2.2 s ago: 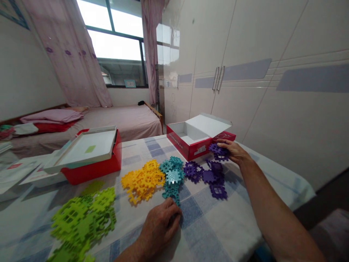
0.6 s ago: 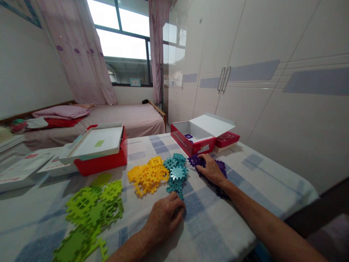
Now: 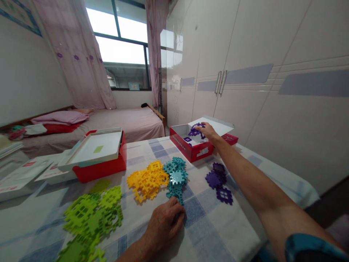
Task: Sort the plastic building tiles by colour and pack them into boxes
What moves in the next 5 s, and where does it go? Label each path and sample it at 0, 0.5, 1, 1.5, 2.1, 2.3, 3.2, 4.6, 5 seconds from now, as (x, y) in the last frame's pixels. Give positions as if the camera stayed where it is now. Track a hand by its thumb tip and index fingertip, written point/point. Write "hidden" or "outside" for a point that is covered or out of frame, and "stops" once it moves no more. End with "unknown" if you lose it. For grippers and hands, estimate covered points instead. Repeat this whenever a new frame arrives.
bunch of purple tiles: (196, 131) (187, 140) (187, 140) (187, 140) (187, 140) (187, 140) hidden hidden hidden
bunch of purple tiles: (216, 175) (216, 175) (212, 177) (214, 179) (217, 175) (222, 164) (187, 140) stops
right hand: (197, 128)/(200, 124) (209, 177)/(212, 164) (206, 182)/(210, 165) (206, 181)/(207, 163) (212, 173)/(213, 164) (217, 156)/(219, 151) (222, 196)/(219, 184) unknown

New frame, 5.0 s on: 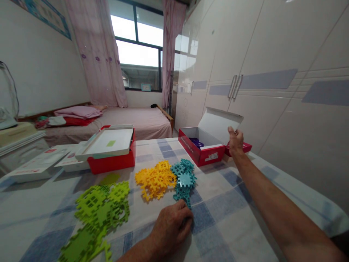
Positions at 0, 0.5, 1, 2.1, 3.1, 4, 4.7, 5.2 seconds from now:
large white patterned box lid: (109, 142) (109, 142) (109, 142) (109, 142) (109, 142) (109, 140) (165, 145) (166, 148)
left hand: (187, 220)/(192, 224) (187, 221)/(192, 225) (187, 221)/(192, 225) (187, 223)/(192, 226) (193, 226)/(194, 223) (195, 216)/(196, 215) (194, 224)/(194, 221) (191, 221)/(198, 210)
right hand: (231, 127)/(232, 130) (208, 133)/(211, 131) (200, 143)/(201, 140) (198, 143)/(195, 140) (188, 135)/(192, 137) (126, 147)/(125, 146) (178, 154)/(177, 151) (118, 166)/(115, 154)

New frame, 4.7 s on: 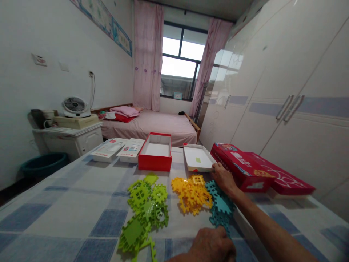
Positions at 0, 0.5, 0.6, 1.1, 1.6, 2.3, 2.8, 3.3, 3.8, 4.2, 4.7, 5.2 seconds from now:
long red box base: (156, 152) (156, 152) (157, 152) (246, 152) outside outside stops
large bunch of teal tiles: (220, 199) (220, 199) (220, 199) (220, 199) (220, 199) (220, 199) (220, 199) (220, 199) (222, 205) (222, 205) (226, 207) (324, 207)
left hand: (231, 261)/(230, 257) (230, 257)/(237, 246) (231, 251)/(236, 239) (228, 252)/outside (231, 252)/outside (230, 253)/outside (228, 253)/(231, 261) (226, 251)/(231, 260) (224, 244)/(229, 249) stops
right hand: (214, 172)/(213, 169) (160, 168)/(158, 157) (160, 164)/(160, 158) (300, 209)/(296, 200) outside outside unknown

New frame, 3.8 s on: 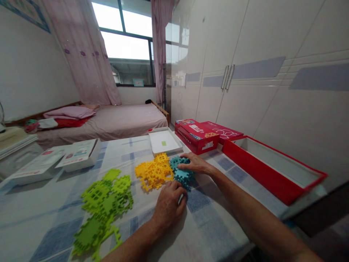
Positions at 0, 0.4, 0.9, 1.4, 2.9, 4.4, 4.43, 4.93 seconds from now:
large bunch of teal tiles: (182, 170) (181, 170) (182, 170) (240, 143) (259, 156) stops
small bunch of teal tiles: (181, 180) (181, 180) (181, 180) (181, 180) (182, 173) (183, 177) (183, 177) (218, 155)
right hand: (178, 167)/(178, 157) (181, 172)/(179, 158) (186, 170)/(183, 158) (244, 143)/(246, 140) (171, 165)/(173, 157) (182, 180)/(178, 168) (182, 180)/(178, 168) (217, 155)/(218, 147)

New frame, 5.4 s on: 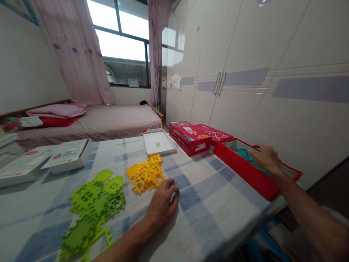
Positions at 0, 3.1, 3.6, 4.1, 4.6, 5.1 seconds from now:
large white patterned box lid: (158, 143) hidden (257, 160) stops
small white box tray: (70, 164) (70, 164) (70, 164) (70, 164) (70, 164) (75, 157)
left hand: (175, 196)/(179, 194) (175, 195)/(179, 194) (175, 195)/(180, 194) (184, 202)/(186, 193) (84, 156)/(66, 151) (83, 158)/(60, 155)

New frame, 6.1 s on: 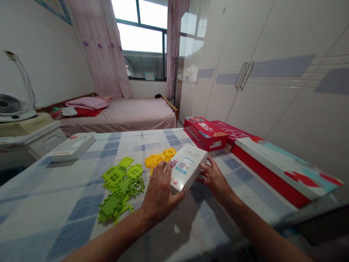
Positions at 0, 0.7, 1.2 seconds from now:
small white printed box lid: (184, 165) (193, 194) (197, 192)
small white box tray: (192, 175) (233, 174) (232, 169)
left hand: (182, 186)/(173, 162) (173, 205)/(190, 192) (192, 217)/(195, 194)
right hand: (201, 161)/(203, 154) (235, 167)/(237, 159) (236, 174)/(234, 162)

